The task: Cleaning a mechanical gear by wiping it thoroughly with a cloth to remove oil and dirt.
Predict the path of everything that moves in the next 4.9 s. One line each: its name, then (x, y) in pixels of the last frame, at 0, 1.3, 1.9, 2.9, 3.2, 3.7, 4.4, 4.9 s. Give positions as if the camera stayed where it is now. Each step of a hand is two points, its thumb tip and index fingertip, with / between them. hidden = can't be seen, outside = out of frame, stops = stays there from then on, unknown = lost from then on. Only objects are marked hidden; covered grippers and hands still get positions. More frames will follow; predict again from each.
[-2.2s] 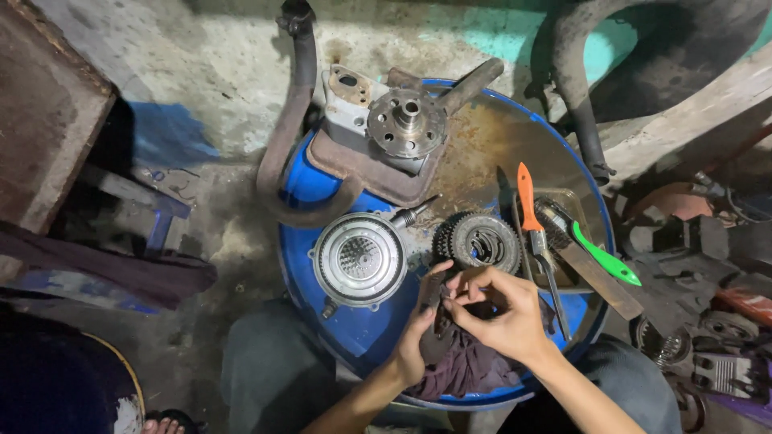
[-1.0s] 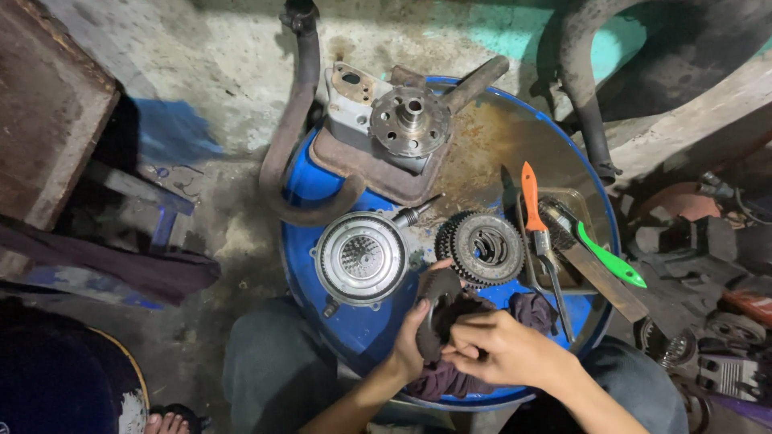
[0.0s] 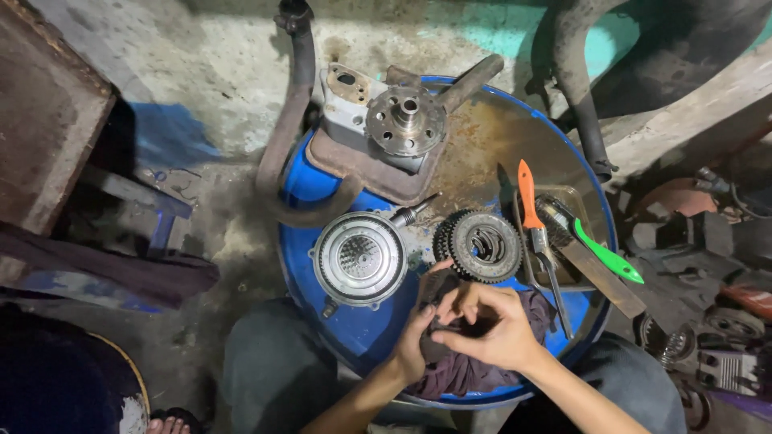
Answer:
left hand: (431, 305)/(447, 262) (418, 293)/(438, 258) (416, 293)/(440, 260) (430, 301)/(444, 263) (416, 294)/(443, 261) (424, 297)/(444, 260) stops
right hand: (433, 337)/(475, 323) (458, 309)/(463, 301) (426, 342)/(424, 332) (449, 287)/(450, 277) (431, 354)/(428, 351) (455, 288)/(455, 280) (458, 349)/(452, 347) (457, 292)/(485, 294)

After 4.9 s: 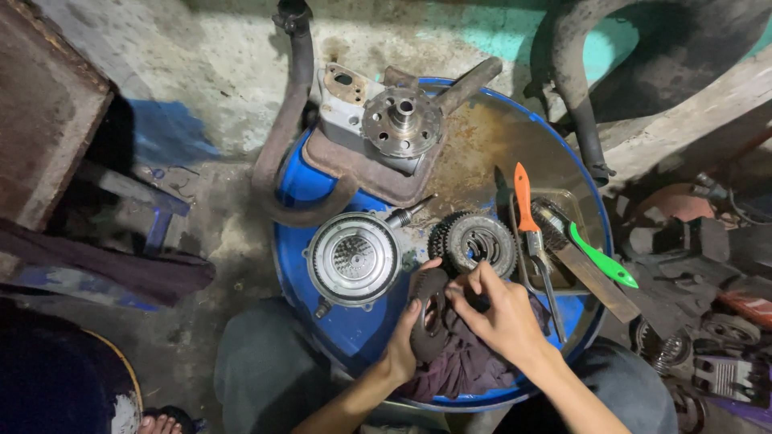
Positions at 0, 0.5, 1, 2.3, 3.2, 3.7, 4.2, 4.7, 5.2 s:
small dark sandpaper scrap: hidden hidden (455, 302) (458, 296) (456, 281) (455, 272) (457, 273) (458, 275) hidden
right hand: (451, 295)/(478, 298) (430, 363)/(465, 352) (457, 324)/(473, 316) (457, 308)/(480, 310) (453, 343)/(471, 329) (446, 294)/(482, 302) (431, 359)/(467, 353) (454, 298)/(487, 306) (432, 341)/(480, 347)

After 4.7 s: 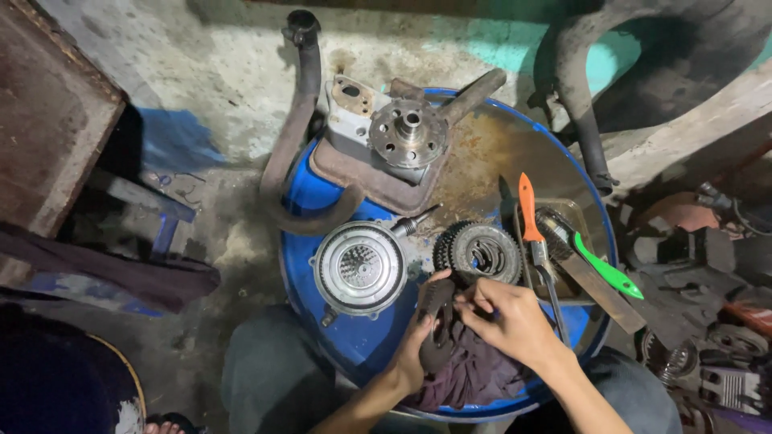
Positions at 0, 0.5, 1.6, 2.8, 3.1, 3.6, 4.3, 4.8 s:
left hand: (430, 314)/(447, 274) (429, 314)/(450, 275) (429, 275)/(447, 270) (419, 302)/(443, 272) (418, 301)/(443, 271) (404, 294)/(433, 266) (461, 353)/(455, 264) (465, 357)/(460, 268)
right hand: (460, 307)/(493, 315) (439, 350)/(487, 357) (456, 295)/(490, 308) (466, 322)/(481, 326) (447, 365)/(469, 358) (449, 334)/(486, 333) (465, 330)/(491, 324) (469, 317)/(502, 323)

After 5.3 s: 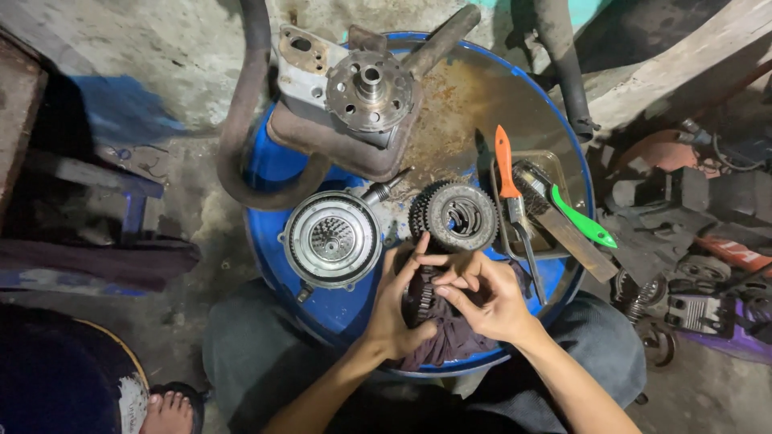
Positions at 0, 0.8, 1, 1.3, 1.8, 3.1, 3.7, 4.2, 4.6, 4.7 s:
dark purple cloth: (455, 336) (455, 336) (455, 336) (455, 336) (455, 336) (452, 318) (439, 332) (437, 328) (428, 331) (430, 333)
small dark sandpaper scrap: hidden hidden hidden (449, 271) (454, 244) hidden hidden hidden hidden hidden
left hand: (439, 324)/(421, 232) (432, 332)/(427, 235) (429, 335)/(426, 236) (425, 334)/(417, 234) (427, 329)/(417, 233) (431, 331)/(423, 236) (421, 307)/(434, 252) (421, 286)/(434, 267) (405, 276)/(430, 261) (406, 279)/(433, 264)
right hand: (439, 288)/(472, 293) (438, 299)/(467, 304) (442, 298)/(469, 305) (459, 283)/(484, 282) (471, 264)/(489, 250) (453, 274)/(471, 260) (428, 285)/(432, 274) (454, 269)/(458, 262) (434, 306)/(435, 282) (441, 315)/(438, 298)

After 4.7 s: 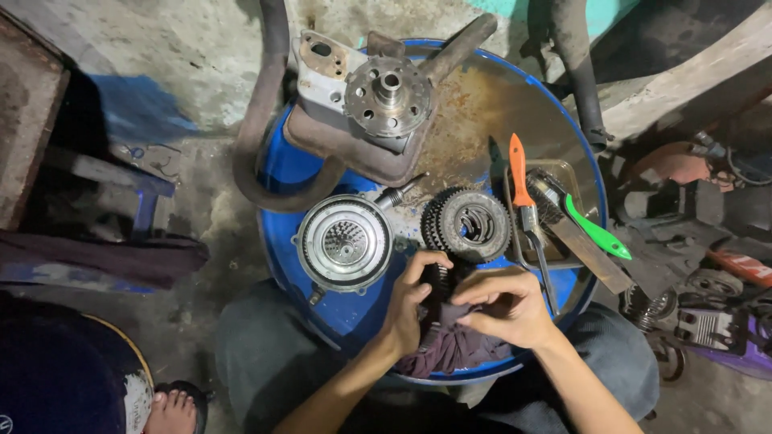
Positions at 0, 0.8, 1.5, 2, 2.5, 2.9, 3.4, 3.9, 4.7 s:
dark purple cloth: (458, 340) (462, 334) (459, 330) (462, 331) (461, 332) (458, 334) (468, 334) (474, 335) (476, 334)
left hand: (423, 284)/(448, 270) (437, 280)/(438, 275) (436, 277)/(429, 294) (431, 278)/(450, 268) (432, 276)/(430, 299) (424, 279)/(419, 303) (433, 289)/(429, 302) (439, 291)/(434, 310) (443, 292)/(439, 309)
right hand: (456, 321)/(453, 304) (451, 291)/(451, 285) (451, 288)/(451, 288) (451, 283)/(459, 294) (450, 297)/(456, 304) (443, 296)/(461, 315) (453, 294)/(477, 312) (453, 298)/(476, 313) (457, 299)/(487, 309)

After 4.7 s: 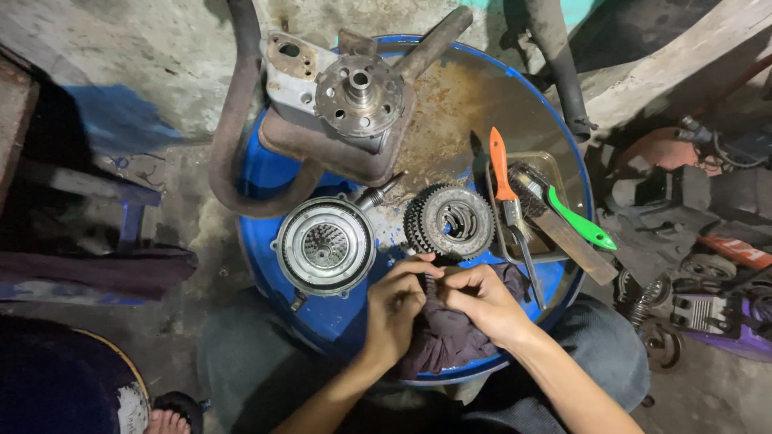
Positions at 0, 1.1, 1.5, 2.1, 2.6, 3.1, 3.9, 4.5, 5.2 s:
dark toothed metal gear: (429, 292) (420, 289) (422, 289) (426, 290) (424, 293) (424, 292) (419, 285) (410, 297) (426, 302)
left hand: (422, 292)/(419, 310) (396, 292)/(412, 300) (420, 298)/(415, 307) (422, 292)/(415, 309) (414, 294)/(413, 313) (418, 294)/(411, 311) (409, 291)/(410, 305) (399, 287)/(402, 300) (436, 311)/(419, 291)
right hand: (439, 298)/(469, 307) (453, 299)/(470, 314) (433, 293)/(454, 314) (441, 298)/(469, 304) (433, 296)/(463, 308) (435, 299)/(466, 310) (429, 304)/(439, 282) (451, 278)/(449, 273) (437, 280)/(442, 288)

